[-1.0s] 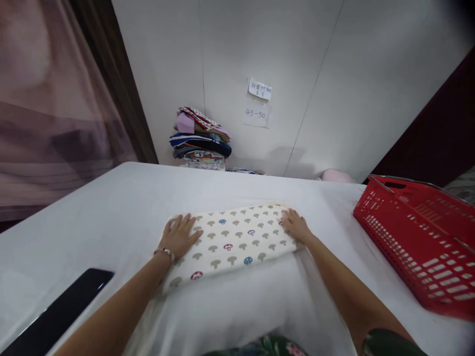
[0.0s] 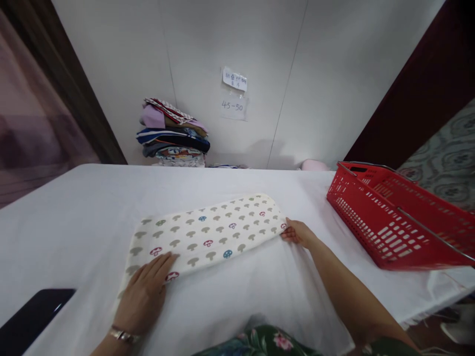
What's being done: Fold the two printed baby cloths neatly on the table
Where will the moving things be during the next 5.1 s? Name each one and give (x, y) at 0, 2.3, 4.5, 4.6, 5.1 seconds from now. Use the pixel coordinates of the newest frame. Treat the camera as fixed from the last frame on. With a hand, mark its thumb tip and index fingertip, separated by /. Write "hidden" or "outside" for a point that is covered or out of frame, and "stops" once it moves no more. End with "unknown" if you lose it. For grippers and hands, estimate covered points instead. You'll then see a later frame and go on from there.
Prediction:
right hand: (285, 219)/(285, 225) (292, 223)/(294, 226) (284, 217)/(284, 218) (285, 217)/(284, 217) (280, 212)/(281, 213)

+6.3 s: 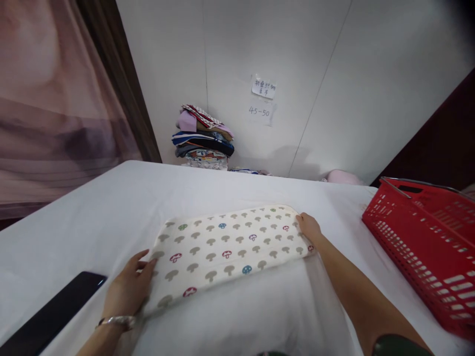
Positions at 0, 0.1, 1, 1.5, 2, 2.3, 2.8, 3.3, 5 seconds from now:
cream mushroom-print baby cloth: (227, 248) (227, 248) (228, 249) (233, 250) (236, 248) stops
left hand: (155, 258)/(150, 252) (156, 255)/(150, 250) (163, 242)/(157, 239) (171, 243)/(165, 233) unknown
right hand: (298, 216)/(299, 221) (295, 215)/(297, 219) (283, 203)/(284, 208) (273, 208)/(274, 200) (252, 223)/(251, 211) (254, 229)/(252, 217) (244, 243)/(241, 228) (248, 244)/(246, 232) (281, 261)/(275, 247)

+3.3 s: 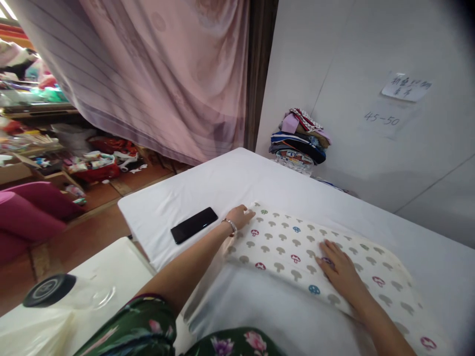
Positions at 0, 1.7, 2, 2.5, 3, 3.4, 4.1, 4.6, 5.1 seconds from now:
cream mushroom-print baby cloth: (302, 256) (303, 258) (302, 257) (301, 256) (300, 258) (300, 257) (295, 252) (294, 248) (294, 248)
left hand: (253, 213)/(247, 212) (254, 204)/(252, 202) (254, 203)/(252, 202) (264, 208)/(267, 206) (267, 210)/(269, 210) (266, 207)/(267, 208) (287, 232)/(289, 218) (287, 230)/(286, 214) (288, 231)/(286, 214)
right hand: (320, 259)/(319, 246) (358, 309)/(353, 286) (354, 306)/(356, 287) (347, 261)/(341, 253) (321, 228)/(319, 229) (321, 225)/(319, 226) (319, 223)/(315, 220) (311, 234)/(311, 220) (348, 240)/(352, 229)

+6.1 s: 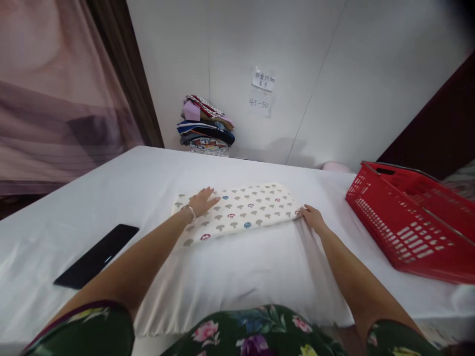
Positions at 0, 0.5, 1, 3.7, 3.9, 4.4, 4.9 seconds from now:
cream mushroom-print baby cloth: (234, 211) (233, 212) (240, 215) (216, 227) (213, 222) (205, 208) (206, 207)
left hand: (219, 200)/(214, 192) (194, 242)/(206, 223) (188, 243)/(200, 229) (159, 225)/(153, 225) (161, 205)/(154, 207) (191, 186)/(186, 182) (257, 254)/(250, 248)
right hand: (301, 209)/(303, 206) (297, 208)/(300, 212) (294, 208)/(295, 205) (297, 233)/(297, 232) (291, 235)/(290, 231) (264, 246)/(259, 242) (264, 249)/(260, 246)

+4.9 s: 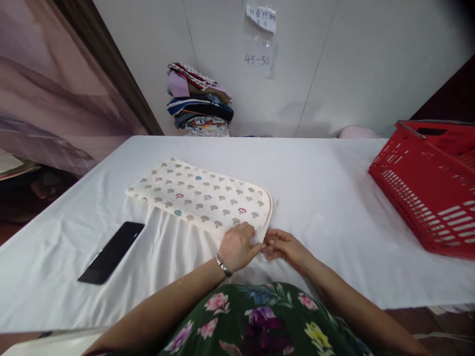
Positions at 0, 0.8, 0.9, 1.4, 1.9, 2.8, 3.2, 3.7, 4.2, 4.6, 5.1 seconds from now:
left hand: (262, 245)/(254, 239) (252, 243)/(252, 246) (252, 244)/(252, 248) (258, 245)/(258, 247) (256, 235)/(254, 240) (254, 236)/(252, 241) (256, 239)/(253, 241) (257, 238)/(253, 241) (249, 238)/(247, 241) (250, 242)/(250, 244) (250, 243)/(250, 244)
right hand: (269, 241)/(266, 236) (263, 243)/(265, 244) (262, 242)/(265, 243) (261, 245)/(265, 249) (266, 248)/(260, 244) (264, 230)/(270, 237) (265, 228)/(266, 234) (261, 239)/(265, 243) (264, 237)/(270, 242) (270, 240)/(261, 238) (276, 204)/(275, 202)

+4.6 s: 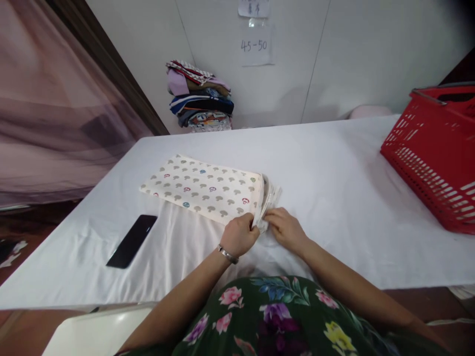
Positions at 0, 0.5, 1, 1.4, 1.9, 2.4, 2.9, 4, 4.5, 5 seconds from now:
left hand: (253, 228)/(252, 230) (253, 228)/(253, 230) (254, 228)/(255, 229) (257, 226)/(258, 226) (262, 221)/(261, 222) (264, 220)/(265, 220) (272, 221)/(267, 221) (267, 232)/(266, 237) (267, 232)/(269, 233) (266, 230)/(268, 232)
right hand: (273, 225)/(264, 224) (278, 191)/(278, 189) (278, 180)/(280, 181) (272, 189)/(276, 198) (274, 191)/(275, 194) (275, 182)/(275, 187) (274, 186)/(277, 189) (272, 230)/(270, 233) (274, 225)/(273, 228) (273, 181)/(272, 180)

